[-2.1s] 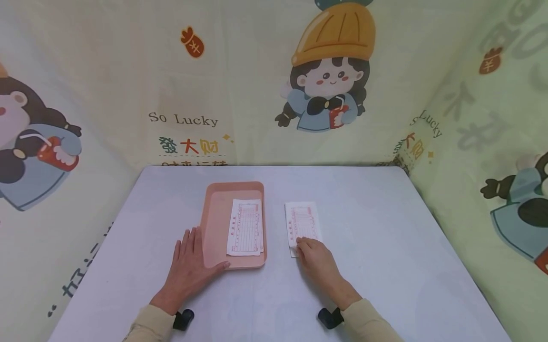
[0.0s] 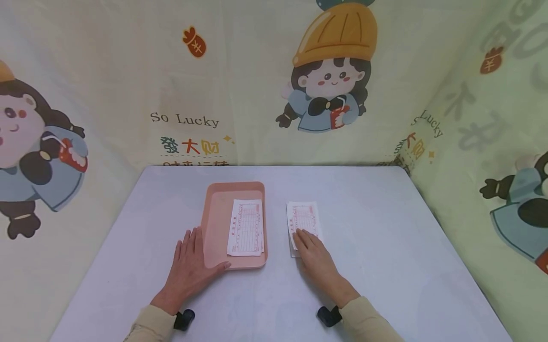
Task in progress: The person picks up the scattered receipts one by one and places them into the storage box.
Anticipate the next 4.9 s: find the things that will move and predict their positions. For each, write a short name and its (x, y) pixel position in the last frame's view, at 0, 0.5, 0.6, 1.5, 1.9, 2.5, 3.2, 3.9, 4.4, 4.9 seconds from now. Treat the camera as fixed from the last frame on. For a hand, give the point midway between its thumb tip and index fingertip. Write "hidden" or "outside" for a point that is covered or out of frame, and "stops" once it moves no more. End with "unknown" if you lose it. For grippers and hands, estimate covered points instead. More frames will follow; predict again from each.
white receipt with red print: (303, 224) (302, 224) (302, 224) (299, 218) (288, 212) (270, 213) (251, 218) (249, 222) (247, 226) (248, 227)
right hand: (298, 246) (299, 245) (298, 244) (295, 234) (284, 230) (266, 231) (245, 238) (236, 240) (239, 241) (254, 234)

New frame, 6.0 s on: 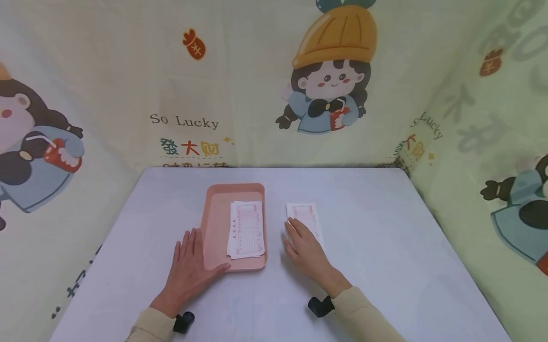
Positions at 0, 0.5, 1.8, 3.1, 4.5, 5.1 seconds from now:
right hand: (285, 234) (294, 237) (297, 253) stops

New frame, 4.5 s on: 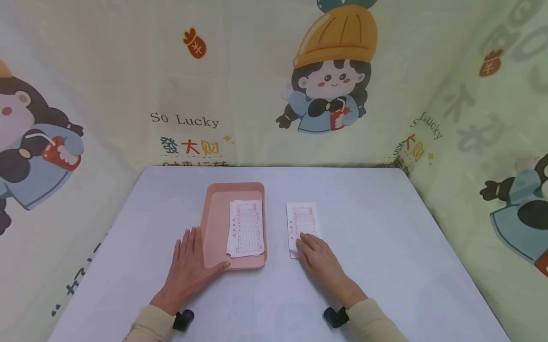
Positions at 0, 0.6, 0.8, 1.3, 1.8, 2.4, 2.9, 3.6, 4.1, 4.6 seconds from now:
white receipt with red print: (304, 228) (303, 227) (302, 227) (302, 224) (300, 222) (295, 215) (284, 210) (265, 210) (248, 216) (247, 218)
right hand: (297, 252) (299, 251) (301, 250) (302, 244) (301, 239) (295, 233) (284, 227) (263, 229) (248, 236) (241, 236)

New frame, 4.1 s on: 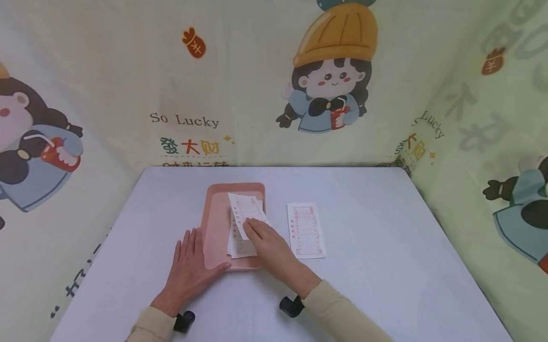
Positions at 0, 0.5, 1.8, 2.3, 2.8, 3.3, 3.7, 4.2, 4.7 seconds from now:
white receipt with red print: (248, 217) (247, 218) (248, 228) stops
right hand: (248, 236) (241, 237) (251, 237) (270, 235) (289, 238) (301, 242) (305, 248) (303, 251) (300, 251)

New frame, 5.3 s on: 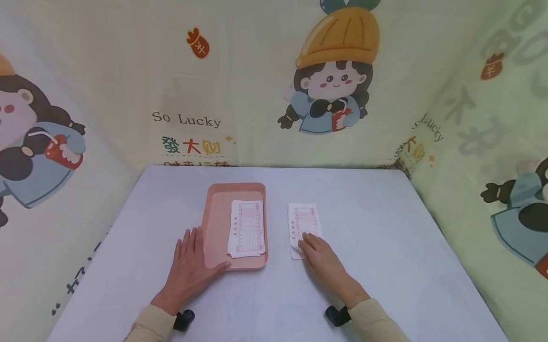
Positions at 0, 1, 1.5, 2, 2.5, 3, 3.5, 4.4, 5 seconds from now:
white receipt with red print: (305, 228) (305, 227) (304, 225) (303, 223) (303, 220) (298, 215) (274, 211) (249, 218) (247, 221)
right hand: (301, 253) (302, 249) (305, 246) (306, 241) (307, 238) (300, 232) (279, 229) (250, 238) (242, 240)

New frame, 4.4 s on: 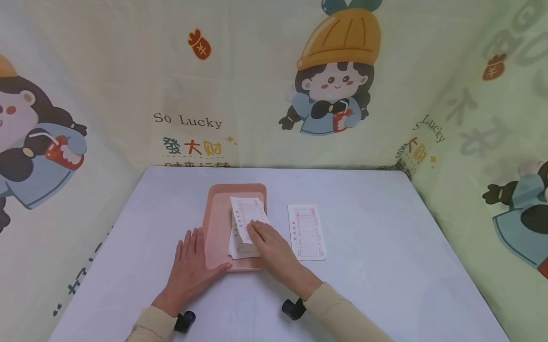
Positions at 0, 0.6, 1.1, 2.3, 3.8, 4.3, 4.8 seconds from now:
right hand: (251, 239) (244, 241) (242, 248) (278, 236) (299, 250) stops

